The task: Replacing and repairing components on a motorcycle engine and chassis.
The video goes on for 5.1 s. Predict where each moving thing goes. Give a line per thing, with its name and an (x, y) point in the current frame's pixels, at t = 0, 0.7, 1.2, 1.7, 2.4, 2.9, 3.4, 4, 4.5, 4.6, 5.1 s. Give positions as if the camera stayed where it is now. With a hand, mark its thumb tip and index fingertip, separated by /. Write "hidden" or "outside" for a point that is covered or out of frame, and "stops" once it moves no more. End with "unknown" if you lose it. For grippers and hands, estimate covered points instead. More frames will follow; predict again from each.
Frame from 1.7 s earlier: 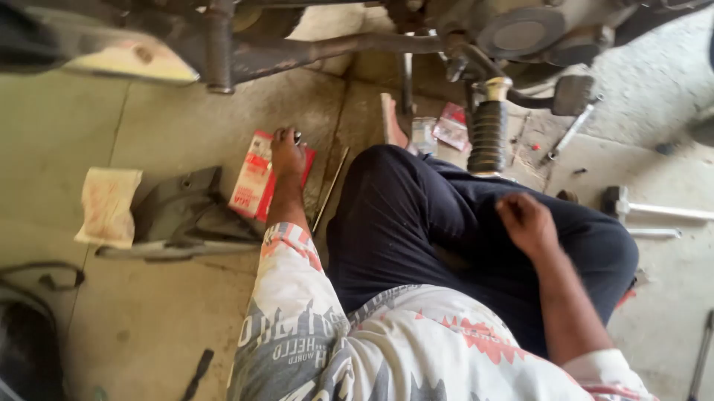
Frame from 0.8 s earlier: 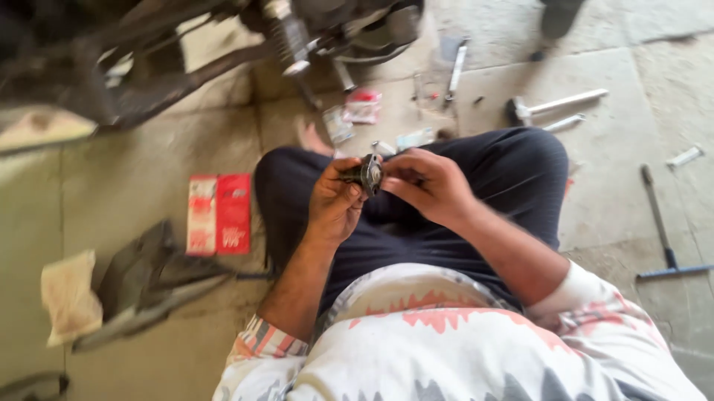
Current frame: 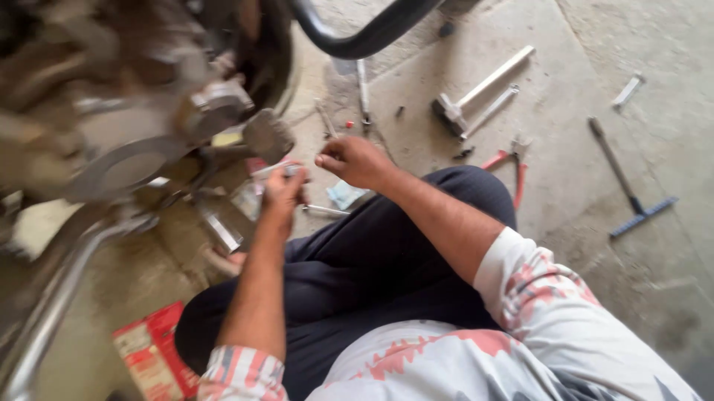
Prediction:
black and silver chain tensioner: (290, 172) (277, 182) (284, 180) (291, 166) (290, 164) (308, 179) (311, 190) (302, 188) (297, 189) (300, 191) (289, 197)
combination pliers with faded handles: hidden hidden hidden hidden hidden hidden hidden (591, 159) (448, 130) (388, 174) (330, 180)
left hand: (302, 170)/(301, 165) (304, 178)/(283, 172) (311, 180)/(295, 167) (318, 172)/(301, 160) (314, 165)/(300, 155) (337, 179)/(315, 165) (335, 187)/(313, 175) (329, 185)/(310, 178) (318, 184)/(300, 180) (317, 184)/(301, 180) (311, 188)/(294, 180)
right hand: (316, 162)/(322, 161) (397, 88)/(406, 95) (379, 109)/(382, 108) unknown

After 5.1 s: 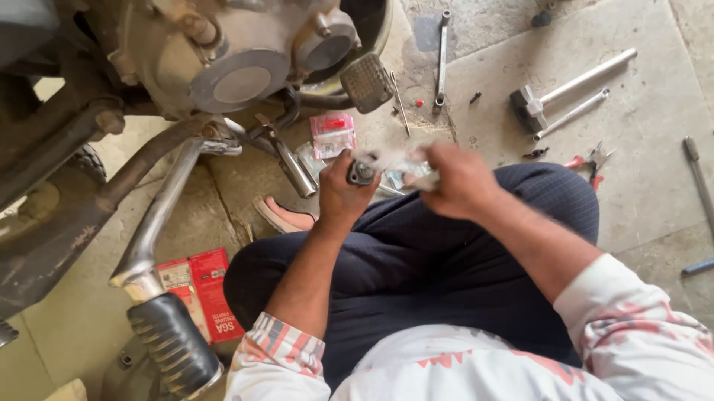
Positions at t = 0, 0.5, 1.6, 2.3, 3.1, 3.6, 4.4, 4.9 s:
black and silver chain tensioner: (361, 173) (370, 168) (367, 168) (353, 171) (352, 185) (363, 190) (353, 161) (360, 173)
combination pliers with faded handles: (399, 165) (579, 168) (579, 146) (393, 164) (389, 177) (396, 181) (406, 150) (463, 158)
left hand: (385, 168)/(370, 157) (390, 161)/(376, 156) (384, 163)/(374, 155) (385, 166)/(368, 158) (384, 178)/(372, 164) (386, 202)/(384, 181) (376, 162)/(361, 150) (379, 164)/(369, 152)
right hand: (431, 185)/(425, 157) (451, 176)/(456, 171) (451, 167)/(462, 147) (431, 179)/(415, 120) (423, 180)/(412, 147) (436, 180)/(412, 147) (434, 171)/(424, 134) (436, 160)/(443, 141)

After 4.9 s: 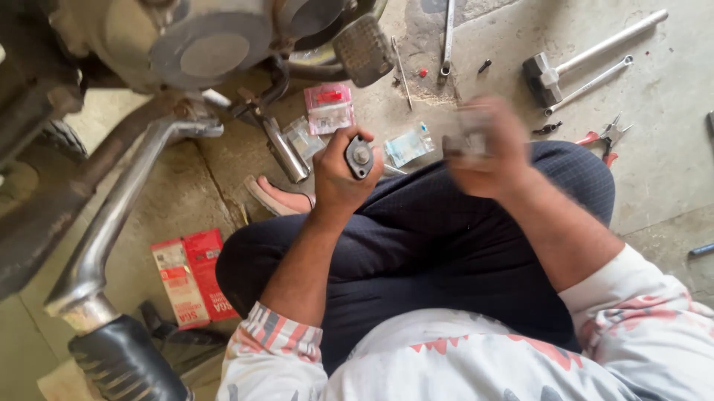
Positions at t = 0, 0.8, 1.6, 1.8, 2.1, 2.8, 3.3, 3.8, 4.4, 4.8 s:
combination pliers with faded handles: (471, 139) (595, 141) (502, 157) (460, 151) (392, 148) (381, 170) (500, 123) (479, 144) (493, 129) (577, 137)
left hand: (379, 147)/(368, 134) (384, 154)/(380, 126) (386, 157)/(382, 131) (388, 159)/(383, 133) (385, 162)/(380, 137) (388, 160)/(383, 134) (383, 155)/(380, 127) (382, 153)/(381, 126) (385, 156)/(382, 123) (383, 152)/(381, 120)
right hand: (441, 142)/(450, 121) (444, 164)/(453, 143) (449, 168)/(457, 146) (431, 167)/(439, 144) (422, 175)/(422, 145) (411, 184)/(416, 153) (446, 159)/(461, 125) (425, 166)/(427, 154) (433, 157)/(437, 133) (445, 151)/(451, 155)

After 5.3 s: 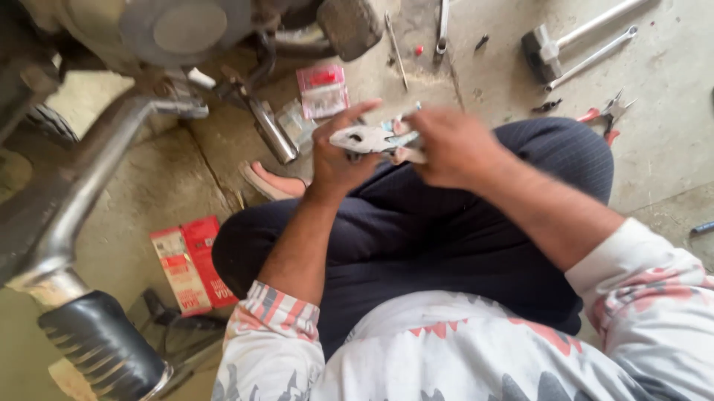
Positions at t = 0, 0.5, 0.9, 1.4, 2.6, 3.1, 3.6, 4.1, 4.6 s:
black and silver chain tensioner: (355, 149) (351, 142) (347, 141) (343, 142) (346, 121) (340, 101) (339, 95) (347, 97) (375, 103)
combination pliers with faded handles: (377, 138) (390, 125) (383, 134) (380, 136) (385, 112) (597, 51) (555, 124) (545, 105) (545, 105)
slim silver ring spanner: (592, 58) (592, 58) (592, 58) (592, 58) (592, 58) (592, 58) (592, 58) (585, 63) (610, 40)
left hand: (384, 135)/(372, 100) (375, 133)/(366, 99) (378, 134)/(360, 99) (374, 135)/(354, 105) (366, 119)/(355, 90) (370, 108)/(357, 84) (367, 99)/(355, 81) (363, 101)/(359, 83) (378, 124)/(376, 79)
right hand: (421, 152)/(421, 121) (431, 137)/(422, 63) (415, 141)/(409, 77) (424, 144)/(406, 97) (428, 131)/(407, 78) (587, 97)/(577, 85) (542, 167)/(540, 171) (600, 79)/(590, 56) (613, 76)/(616, 65)

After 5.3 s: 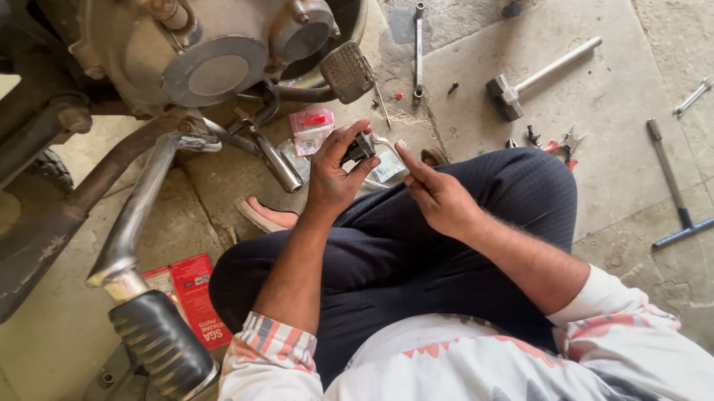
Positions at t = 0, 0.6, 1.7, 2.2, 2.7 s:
black and silver chain tensioner: (359, 148) (352, 151) (371, 164) (369, 175) (366, 180)
slim silver ring spanner: (393, 149) (388, 156) (432, 199) (424, 204) (417, 206)
left hand: (381, 161)/(366, 120) (372, 154)/(362, 132) (385, 167)/(384, 156) (370, 171)/(374, 167) (341, 173)/(369, 160)
right hand: (407, 186)/(400, 145) (400, 186)/(390, 147) (393, 169)/(398, 159) (444, 124)/(445, 118) (386, 129)/(393, 128)

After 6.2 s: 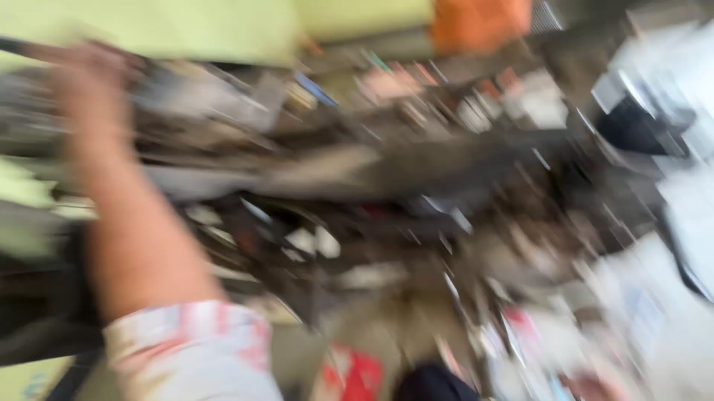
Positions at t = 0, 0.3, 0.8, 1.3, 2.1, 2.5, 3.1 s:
black and silver chain tensioner: hidden (542, 352) (524, 400) outside outside (528, 388) (527, 372)
slim silver ring spanner: hidden outside outside outside outside (578, 370) outside
left hand: (142, 75)/(138, 66) (268, 400)/(275, 387) (521, 387)/(527, 378) (542, 391)/(553, 372) outside/(553, 381) (510, 371)/(525, 366) (506, 327)/(534, 349)

